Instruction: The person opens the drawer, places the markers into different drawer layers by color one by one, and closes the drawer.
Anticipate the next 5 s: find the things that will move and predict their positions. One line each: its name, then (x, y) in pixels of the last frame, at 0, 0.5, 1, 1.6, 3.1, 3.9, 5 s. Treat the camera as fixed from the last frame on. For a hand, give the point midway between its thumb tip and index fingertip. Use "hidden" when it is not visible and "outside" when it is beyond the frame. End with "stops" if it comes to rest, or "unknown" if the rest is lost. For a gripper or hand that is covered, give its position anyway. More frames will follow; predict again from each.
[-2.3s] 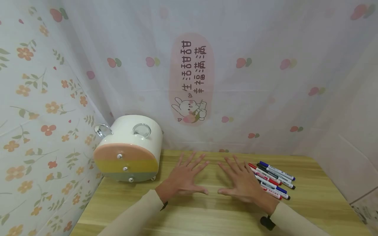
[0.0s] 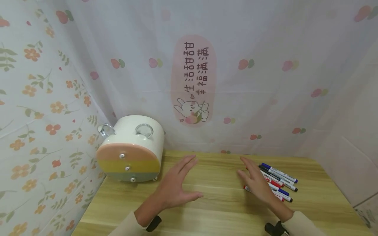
orange drawer with silver knob: (125, 153) (125, 153) (125, 153) (125, 153) (124, 152) (124, 152) (133, 151)
left hand: (202, 177) (167, 155) (115, 141) (90, 149) (99, 155) (101, 156) (110, 157)
right hand: (242, 163) (220, 160) (200, 160) (181, 158) (160, 159) (160, 160) (167, 159)

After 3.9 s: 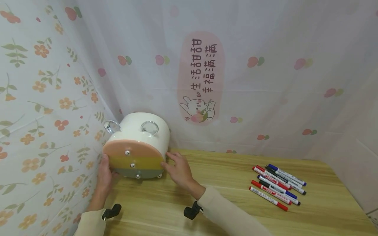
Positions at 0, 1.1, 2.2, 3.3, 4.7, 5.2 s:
white rounded mini drawer cabinet: (137, 146) (144, 146) (167, 148) (203, 150) (219, 148) (218, 148)
orange drawer with silver knob: (130, 149) (139, 148) (165, 150) (202, 150) (219, 152) (219, 152)
left hand: (107, 152) (116, 154) (142, 158) (177, 158) (189, 155) (187, 152)
right hand: (165, 158) (172, 157) (198, 162) (234, 165) (250, 164) (250, 161)

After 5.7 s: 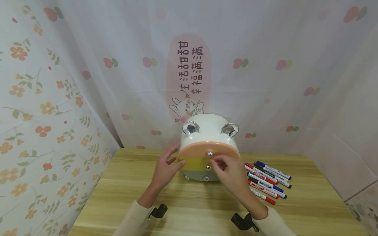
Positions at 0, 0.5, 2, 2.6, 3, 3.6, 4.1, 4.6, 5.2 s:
orange drawer with silver knob: (210, 151) (210, 151) (209, 161) (210, 165) stops
right hand: (214, 162) (211, 161) (214, 178) (214, 186) (214, 189) (240, 200) (261, 193) (270, 197) (272, 203)

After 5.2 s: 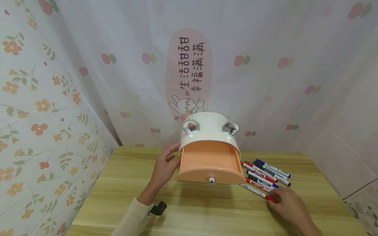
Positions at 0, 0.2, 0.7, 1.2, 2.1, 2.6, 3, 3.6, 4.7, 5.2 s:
white marker with red cap: (257, 192) (257, 192) (257, 193) (258, 187) (263, 171) (261, 164) (248, 155) (227, 147) (207, 148) (203, 156)
right hand: (271, 201) (272, 202) (272, 203) (271, 196) (281, 181) (280, 173) (267, 164) (245, 152) (220, 150) (217, 164)

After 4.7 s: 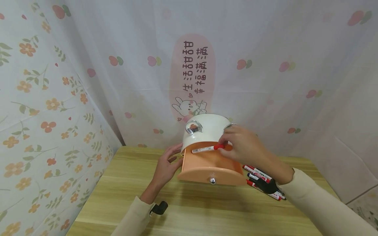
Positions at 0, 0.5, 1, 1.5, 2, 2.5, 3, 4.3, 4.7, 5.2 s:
white marker with red cap: (209, 149) (205, 156) (204, 158) (204, 158) (203, 162) stops
right hand: (222, 151) (219, 164) (219, 167) (218, 167) (219, 166) (231, 160) (249, 160) (278, 199) (278, 201) (277, 198)

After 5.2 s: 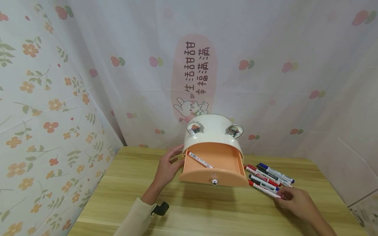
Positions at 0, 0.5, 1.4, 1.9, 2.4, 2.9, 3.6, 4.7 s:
white marker with red cap: (265, 190) (265, 189) (267, 175) (271, 166) (265, 160) (249, 151) (228, 147) (210, 150)
right hand: (278, 199) (278, 195) (286, 182) (293, 172) (288, 163) (269, 154) (245, 146) (224, 155)

